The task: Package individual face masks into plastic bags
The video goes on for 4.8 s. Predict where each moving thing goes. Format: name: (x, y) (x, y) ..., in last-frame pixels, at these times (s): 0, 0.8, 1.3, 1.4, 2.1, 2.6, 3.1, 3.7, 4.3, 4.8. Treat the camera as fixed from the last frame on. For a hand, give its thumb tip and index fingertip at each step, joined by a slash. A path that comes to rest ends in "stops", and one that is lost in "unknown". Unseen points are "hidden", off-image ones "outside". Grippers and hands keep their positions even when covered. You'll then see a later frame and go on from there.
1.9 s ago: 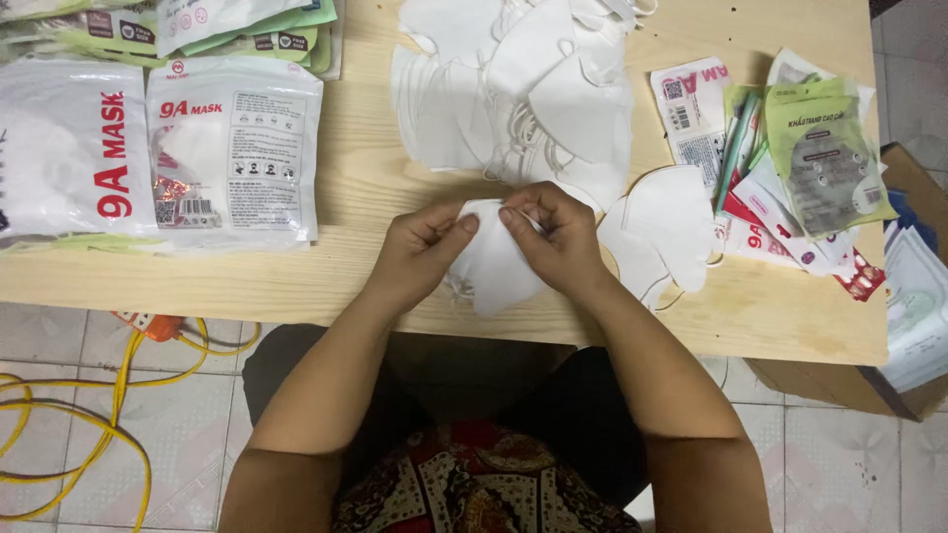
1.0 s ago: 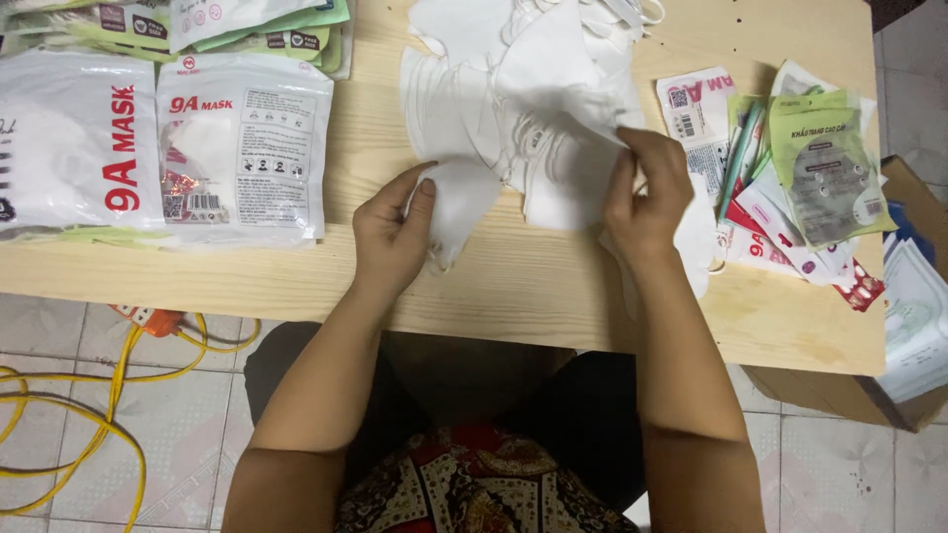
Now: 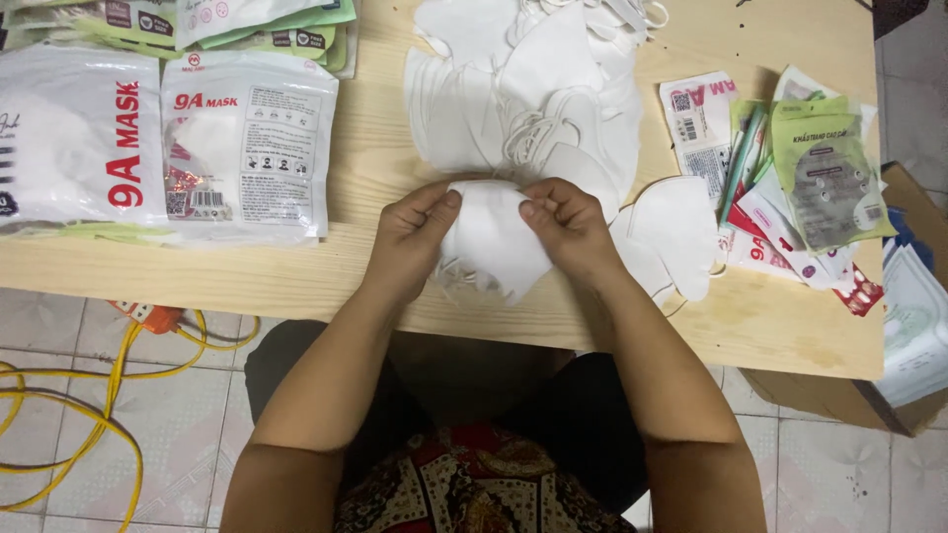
stack of white folded face masks: (474, 237) (483, 238) (482, 220) (455, 199) (455, 204) (484, 245) (486, 243) (445, 192) (438, 186) (449, 206)
white folded face mask: (581, 173) (581, 173) (581, 173) (581, 173) (557, 190) (491, 255) (481, 248) hidden hidden hidden
white folded face mask: hidden hidden hidden hidden hidden (584, 156) (584, 156) (590, 156) (642, 144) (637, 162)
left hand: (453, 194)/(464, 182) (455, 194)/(472, 184) (447, 192)/(452, 172) (422, 180)/(427, 156) (429, 184)/(435, 162) (471, 207)/(484, 191) (474, 211)/(481, 186) (410, 177)/(404, 146) (402, 174)/(396, 146) (424, 185)/(424, 156)
right hand: (526, 208)/(524, 199) (510, 204)/(521, 202) (546, 176)/(551, 174) (581, 164)/(588, 160) (596, 173)/(598, 165) (510, 217)/(516, 210) (507, 212)/(516, 200) (616, 155)/(637, 143) (663, 146)/(691, 116) (572, 158)/(586, 135)

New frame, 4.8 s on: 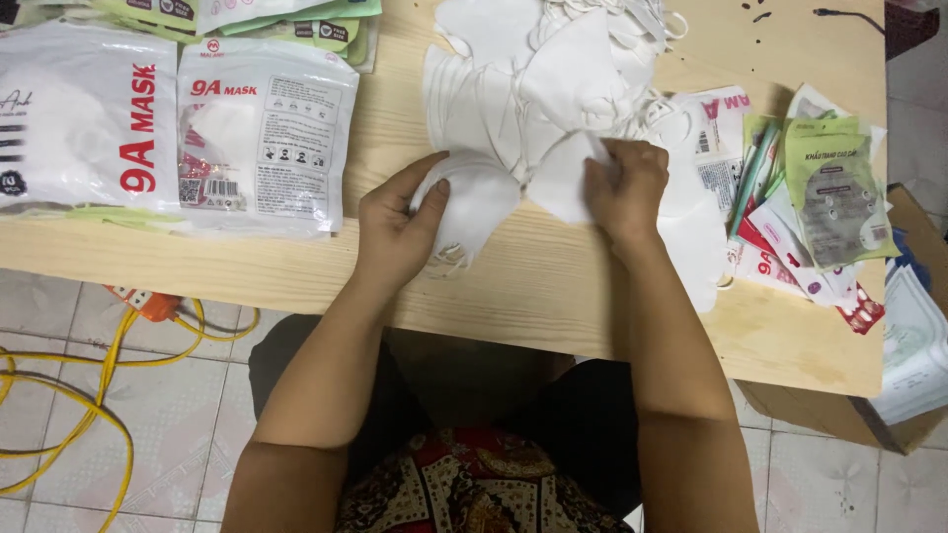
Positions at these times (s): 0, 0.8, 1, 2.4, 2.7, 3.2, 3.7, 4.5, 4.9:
stack of white folded face masks: (467, 207) (482, 233) (490, 244) (448, 190) (459, 200) (481, 212) (496, 225) (511, 253) (501, 235)
white folded face mask: (566, 178) (525, 267) (521, 268) hidden hidden hidden hidden hidden hidden
white folded face mask: (569, 68) (569, 68) (569, 68) (576, 66) (529, 179) (500, 208) (506, 226) (515, 257) hidden
left hand: (443, 184)/(445, 155) (483, 205)/(491, 185) (489, 211)/(499, 192) (416, 166)/(418, 140) (432, 166)/(438, 144) (437, 172)/(448, 154) (450, 181)/(461, 168) (487, 208)/(505, 193) (489, 202)/(486, 177)
right hand: (586, 165)/(601, 142) (526, 221)/(527, 210) (525, 221)/(523, 212) (599, 58)/(633, 86) (537, 168)/(554, 167) (511, 220)/(522, 203) (546, 220)/(537, 216) (525, 227)/(527, 231) (535, 205)/(532, 210)

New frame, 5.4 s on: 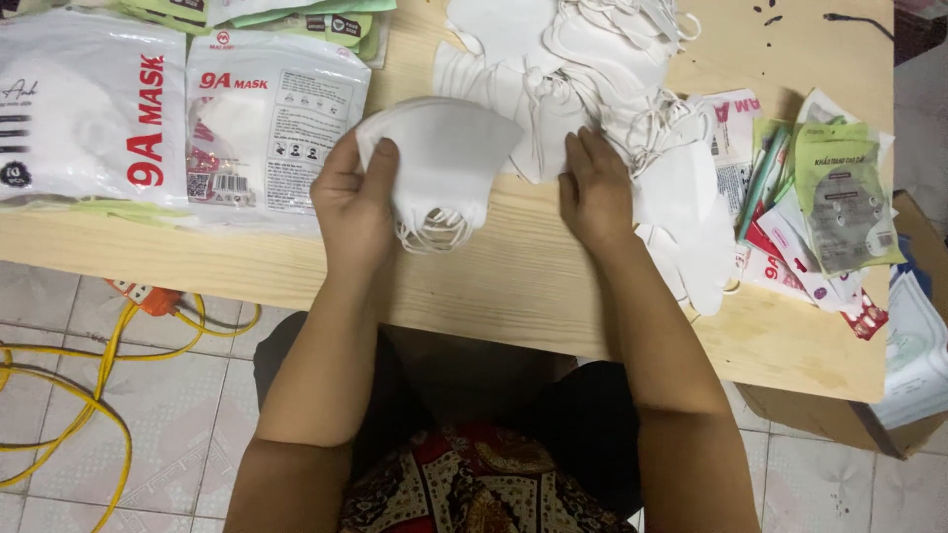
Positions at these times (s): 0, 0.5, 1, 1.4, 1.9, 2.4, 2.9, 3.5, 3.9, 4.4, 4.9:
stack of white folded face masks: (437, 160) (456, 175) (494, 221) (506, 232) (510, 244) (470, 191) (460, 181) (461, 182) (456, 175) (508, 245) (513, 233)
white folded face mask: (560, 136) (617, 133) (545, 251) (540, 242) (521, 249) hidden hidden hidden hidden hidden hidden
white folded face mask: hidden hidden (562, 133) (562, 133) (562, 133) (562, 133) (562, 133) (563, 129) (569, 173) (530, 256) (525, 239)
left hand: (382, 142)/(376, 119) (412, 152)/(407, 125) (487, 195)/(492, 169) (492, 194)/(500, 172) (486, 195)/(501, 178) (438, 170)/(440, 142) (414, 155)/(414, 128) (421, 156)/(419, 130) (429, 162)/(424, 134) (502, 204)/(509, 182) (492, 207)/(496, 177)
right hand: (566, 175)/(571, 135) (634, 142)/(665, 106) (552, 221)/(541, 220) (542, 207)/(538, 200) (518, 216)/(528, 211) (559, 194)/(553, 175) (553, 171)/(553, 165) (554, 178)/(555, 155) (610, 156)/(625, 139) (522, 224)/(527, 204) (539, 187)/(541, 182)

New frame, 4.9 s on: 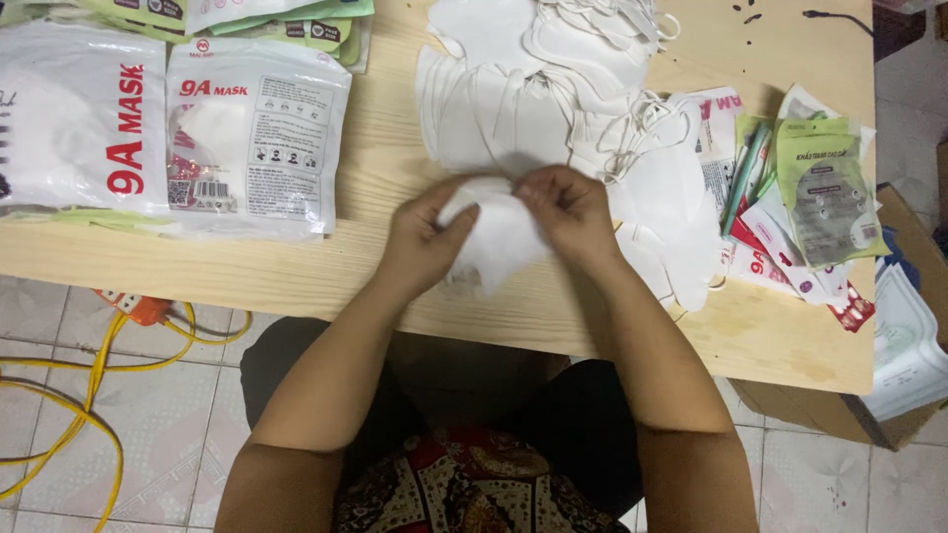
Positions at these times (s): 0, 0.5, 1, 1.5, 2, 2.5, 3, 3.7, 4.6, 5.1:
stack of white folded face masks: (496, 232) (450, 191) (450, 191) (453, 198) (469, 215) (487, 244) (493, 248) (489, 250) (505, 248) (475, 206)
white folded face mask: (539, 126) (539, 126) (536, 126) (543, 220) (534, 268) (513, 263) (502, 268) hidden hidden hidden
left hand: (473, 207)/(477, 178) (412, 171)/(405, 136) (419, 173)/(411, 138) (436, 178)/(435, 147) (456, 190)/(459, 163) (476, 193)/(479, 175) (475, 197)/(485, 181) (468, 216)/(468, 178) (426, 165)/(449, 164) (460, 202)/(454, 175)
right hand: (521, 186)/(522, 181) (540, 171)/(538, 151) (542, 173)/(540, 153) (587, 183)/(588, 167) (546, 228)/(547, 209) (523, 214)/(526, 205) (512, 215)/(519, 204) (502, 278)/(508, 218) (514, 226)/(509, 202) (557, 211)/(532, 174)

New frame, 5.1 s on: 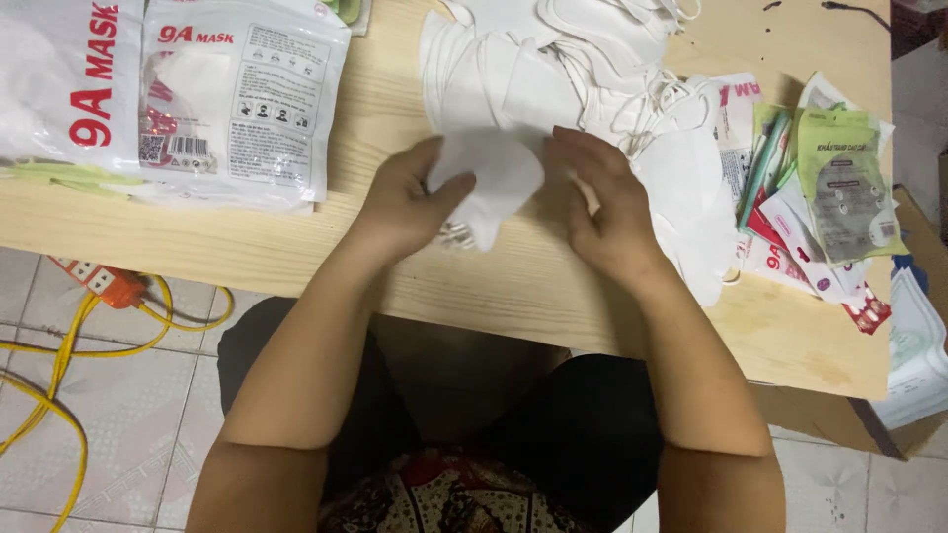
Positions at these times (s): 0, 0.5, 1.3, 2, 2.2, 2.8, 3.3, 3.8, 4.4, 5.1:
stack of white folded face masks: (486, 181) (497, 192) (470, 250) (473, 251) (473, 251) (475, 249) stops
left hand: (471, 175)/(464, 147) (436, 131)/(441, 116) (445, 137)/(471, 183) (455, 136)/(473, 184) (451, 135)/(468, 184) stops
right hand: (576, 188)/(552, 144) (501, 214)/(520, 178) (501, 273)/(490, 227) (491, 283)/(486, 237) (496, 275)/(491, 232) (480, 272)/(480, 223) (489, 262)/(480, 226) (492, 267)/(485, 221) (481, 275)/(479, 215) (486, 267)/(482, 207)

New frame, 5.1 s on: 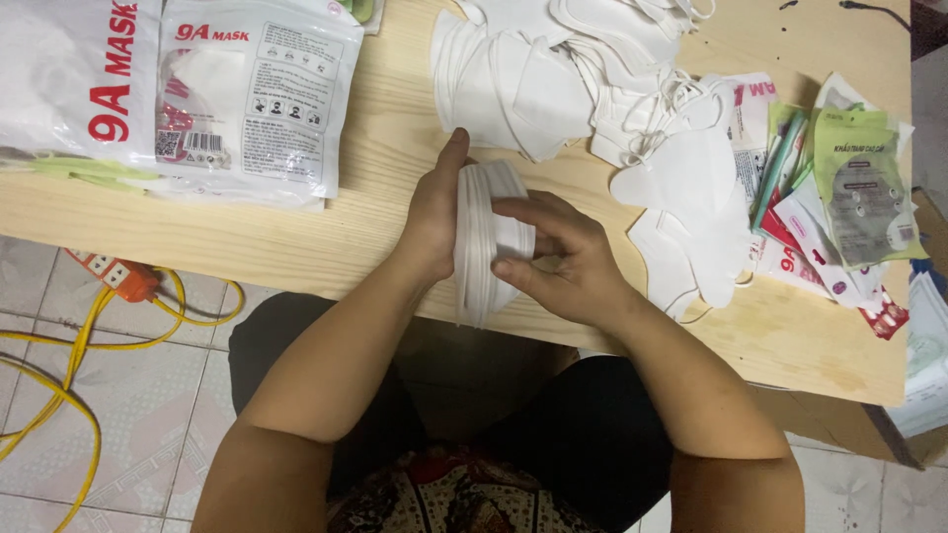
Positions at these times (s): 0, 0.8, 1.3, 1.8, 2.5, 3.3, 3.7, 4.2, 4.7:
stack of white folded face masks: (490, 240) (490, 239) (490, 238) (490, 236) (493, 234) (518, 174) (491, 141) (382, 61) (345, 48)
green plastic mask bag: (864, 187) (864, 187) (864, 187) (864, 187) (864, 187) (864, 187) (864, 187) (859, 178) (579, 222)
left hand: (464, 132)/(477, 178) (462, 133)/(480, 175) (466, 134)/(492, 169) (463, 134)/(489, 165) (474, 144)/(487, 157) (497, 217)/(497, 191) (480, 203)/(483, 180) (424, 125)/(400, 80) (396, 102)/(375, 68)
right hand: (496, 264)/(494, 203) (498, 266)/(497, 201) (499, 255)/(498, 202) (511, 240)/(499, 194) (508, 250)/(534, 159) (539, 211)/(552, 159) (737, 135)/(708, 114) (809, 257)/(847, 258) (538, 155)/(548, 130)

